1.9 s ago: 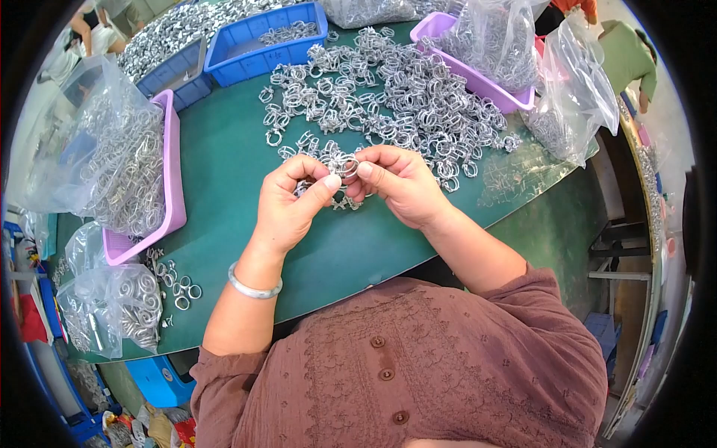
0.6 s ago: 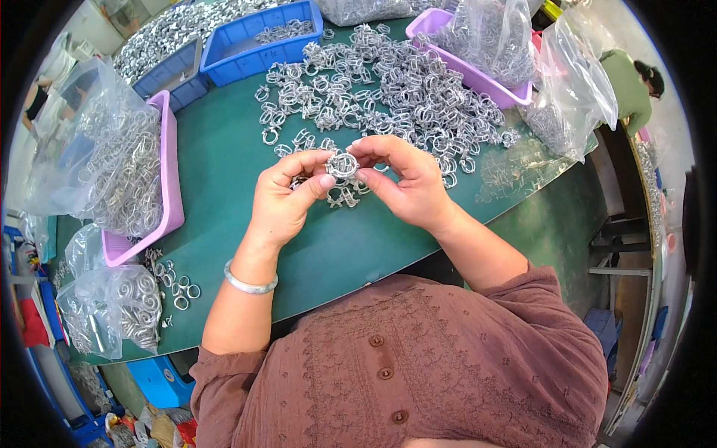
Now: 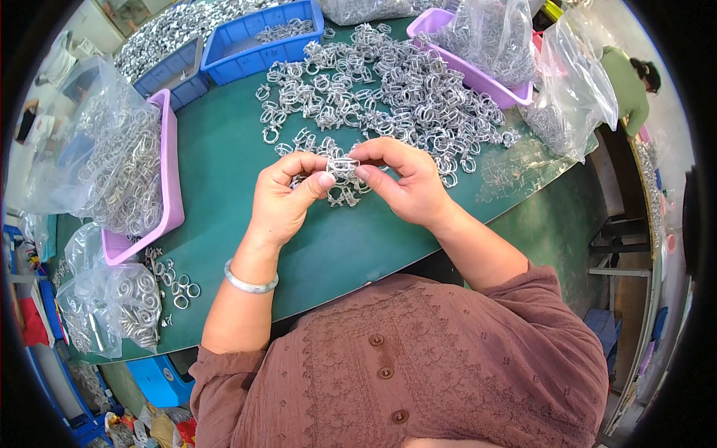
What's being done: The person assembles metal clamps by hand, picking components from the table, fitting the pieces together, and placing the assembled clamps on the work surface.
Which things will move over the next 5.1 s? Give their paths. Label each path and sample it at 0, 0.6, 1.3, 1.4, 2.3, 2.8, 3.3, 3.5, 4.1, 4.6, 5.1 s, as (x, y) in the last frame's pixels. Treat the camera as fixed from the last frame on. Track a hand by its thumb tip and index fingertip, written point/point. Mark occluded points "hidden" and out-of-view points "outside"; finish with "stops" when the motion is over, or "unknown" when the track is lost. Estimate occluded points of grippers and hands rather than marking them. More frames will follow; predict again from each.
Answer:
silver ring clamp: (342, 168) (342, 168) (337, 168) (337, 167) (336, 163) (341, 167) (341, 176) (343, 178) (475, 86) hidden hidden
small bunch of silver ring clamps: (298, 181) (300, 185) (298, 184) (300, 185) (296, 183) (298, 183) (305, 191) (308, 193) hidden hidden hidden
left hand: (331, 178)/(330, 163) (334, 180)/(329, 180) (332, 178)/(330, 169) (335, 180)/(330, 170) (332, 180)/(329, 165) (331, 181)/(329, 165) (345, 195)/(333, 182) (351, 197)/(336, 184) (323, 178)/(324, 172) (321, 164)/(324, 166) (317, 166)/(322, 167)
right hand: (363, 171)/(359, 155) (359, 168)/(349, 168) (360, 179)/(353, 166) (361, 181)/(351, 166) (365, 183)/(357, 170) (363, 171)/(361, 150) (355, 174)/(349, 162) (355, 178)/(346, 164) (486, 94)/(480, 71) (591, 53)/(593, 42) (377, 145)/(398, 124)

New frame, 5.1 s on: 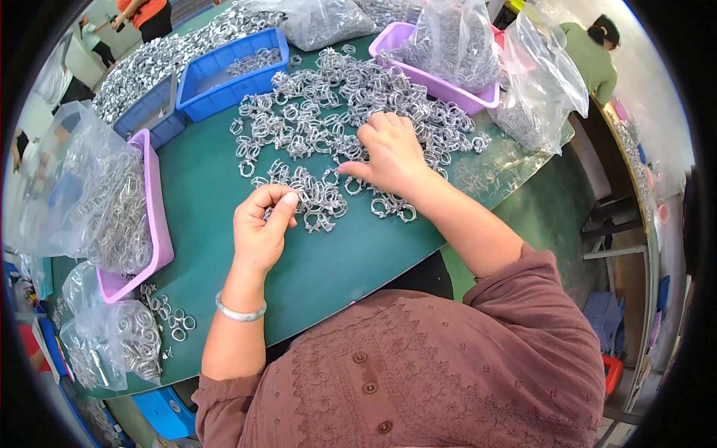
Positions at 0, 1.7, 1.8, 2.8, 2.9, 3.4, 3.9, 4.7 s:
silver ring clamp: hidden (294, 196) (294, 196) (295, 189) (294, 186) (293, 181) (299, 180) (301, 182)
left hand: (291, 195)/(296, 195) (276, 190)/(292, 200) (276, 189)/(292, 199) (279, 188)/(290, 195) (277, 187)/(290, 192) (280, 188)/(295, 185) (291, 193)/(306, 193) (293, 196)/(306, 195)
right hand: (348, 167)/(366, 144) (310, 210)/(291, 181) (310, 208)/(293, 178) (310, 198)/(300, 168) (309, 194)/(302, 169) (306, 196)/(304, 173) (309, 188)/(302, 169) (313, 185)/(301, 164)

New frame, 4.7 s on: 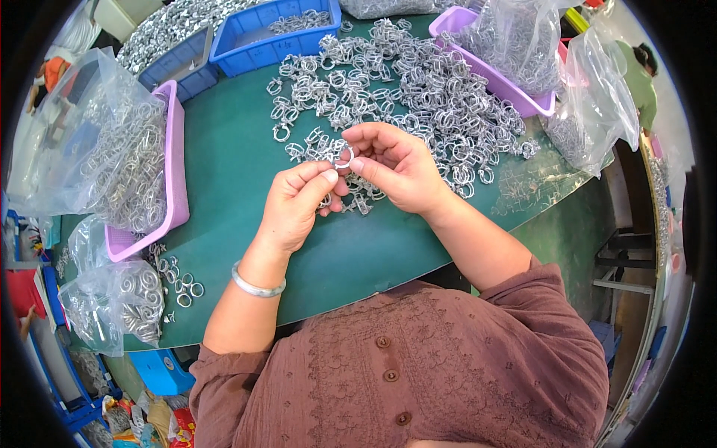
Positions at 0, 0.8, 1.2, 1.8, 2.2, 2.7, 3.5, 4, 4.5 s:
small bunch of silver ring clamps: (325, 200) (306, 187) (309, 191) hidden hidden hidden (311, 190) (114, 127) hidden
silver ring clamp: (343, 157) (337, 161) (339, 162) (339, 158) (338, 160) (336, 156) (348, 174) (345, 179) (329, 188)
left hand: (332, 171)/(346, 172) (341, 175)/(334, 152) (339, 178)/(333, 145) (335, 174)/(329, 136) (334, 176)/(330, 140) (335, 170)/(338, 143) (293, 154)/(318, 151) (105, 77)/(118, 64) (60, 111)/(51, 103)
right hand: (356, 162)/(346, 138) (356, 167)/(346, 136) (355, 170)/(343, 133) (356, 167)/(352, 128) (355, 168)/(353, 129) (355, 163)/(350, 140) (362, 174)/(355, 163) (354, 188)/(349, 176) (343, 195)/(338, 182)

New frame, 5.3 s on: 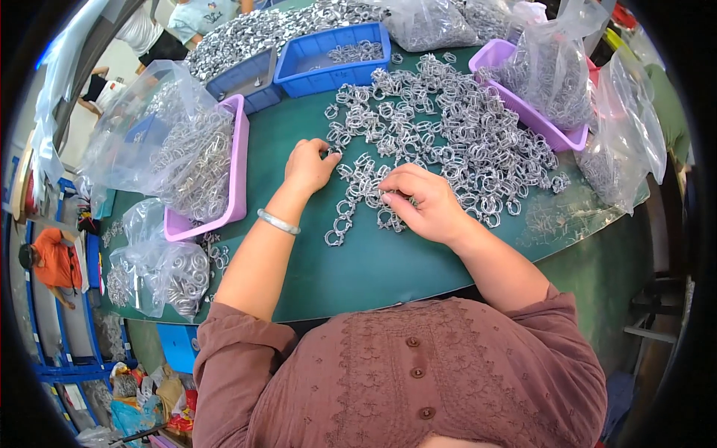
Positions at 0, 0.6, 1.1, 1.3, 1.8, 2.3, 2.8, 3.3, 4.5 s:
silver ring clamp: (329, 151) (370, 181) (378, 188) (381, 191) (383, 197) (382, 198) (381, 194) stops
left hand: (333, 156)/(323, 148) (365, 185)/(366, 172) (367, 201)/(366, 176) (371, 203)/(373, 179) (376, 206)/(374, 194) (377, 209)/(379, 186) (368, 199)/(371, 180) (365, 199)/(370, 179) (372, 205)/(359, 167)
right hand: (390, 197)/(387, 189) (386, 202)/(381, 173) (390, 198)/(381, 177) (392, 196)/(380, 180) (394, 193)/(382, 179) (393, 193)/(382, 175) (397, 190)/(383, 167) (395, 191)/(382, 168) (393, 200)/(382, 162)

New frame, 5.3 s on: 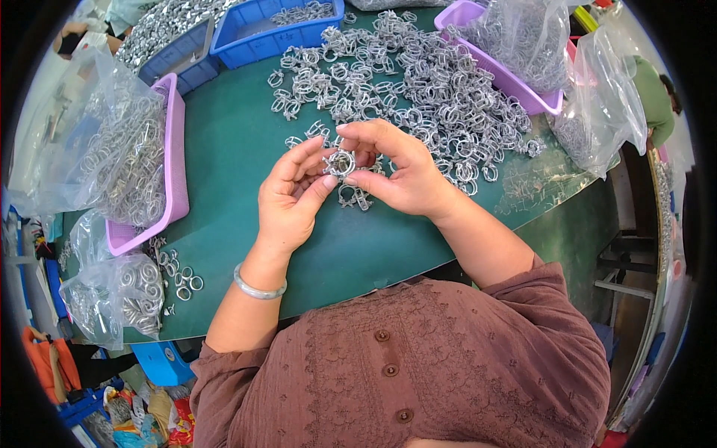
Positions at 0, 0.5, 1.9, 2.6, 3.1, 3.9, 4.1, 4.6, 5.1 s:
silver ring clamp: hidden hidden hidden hidden (305, 136) (322, 154) (322, 156) (344, 154) (636, 110)
left hand: (332, 180)/(319, 139) (332, 179)/(317, 139) (279, 146)/(277, 134) (290, 149)/(288, 140) (294, 150)/(289, 131) (310, 163)/(316, 155) (311, 164)/(318, 155) (316, 169)/(322, 157) (306, 168)/(313, 158)

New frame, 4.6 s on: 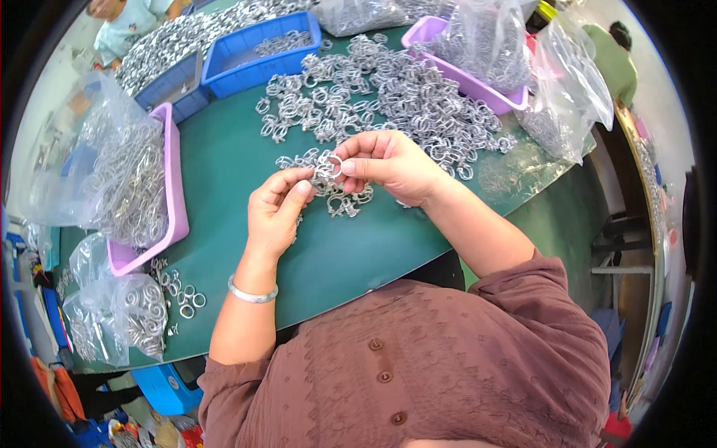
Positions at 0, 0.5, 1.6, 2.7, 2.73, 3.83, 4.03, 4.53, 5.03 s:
silver ring clamp: (328, 167) (590, 85) hidden hidden hidden hidden hidden hidden hidden
silver ring clamp: hidden hidden hidden (284, 157) (281, 157) (314, 174) stops
left hand: (305, 183)/(310, 173) (296, 184)/(302, 175) (294, 183)/(296, 175) (267, 164)/(267, 154) (268, 165)/(268, 154) (313, 191)/(305, 170) stops
right hand: (346, 165)/(336, 162) (592, 96)/(589, 84) (609, 67)/(613, 63) (290, 159)/(293, 151) (290, 157)/(293, 151) (330, 157)/(324, 165) (330, 161)/(322, 166) stops

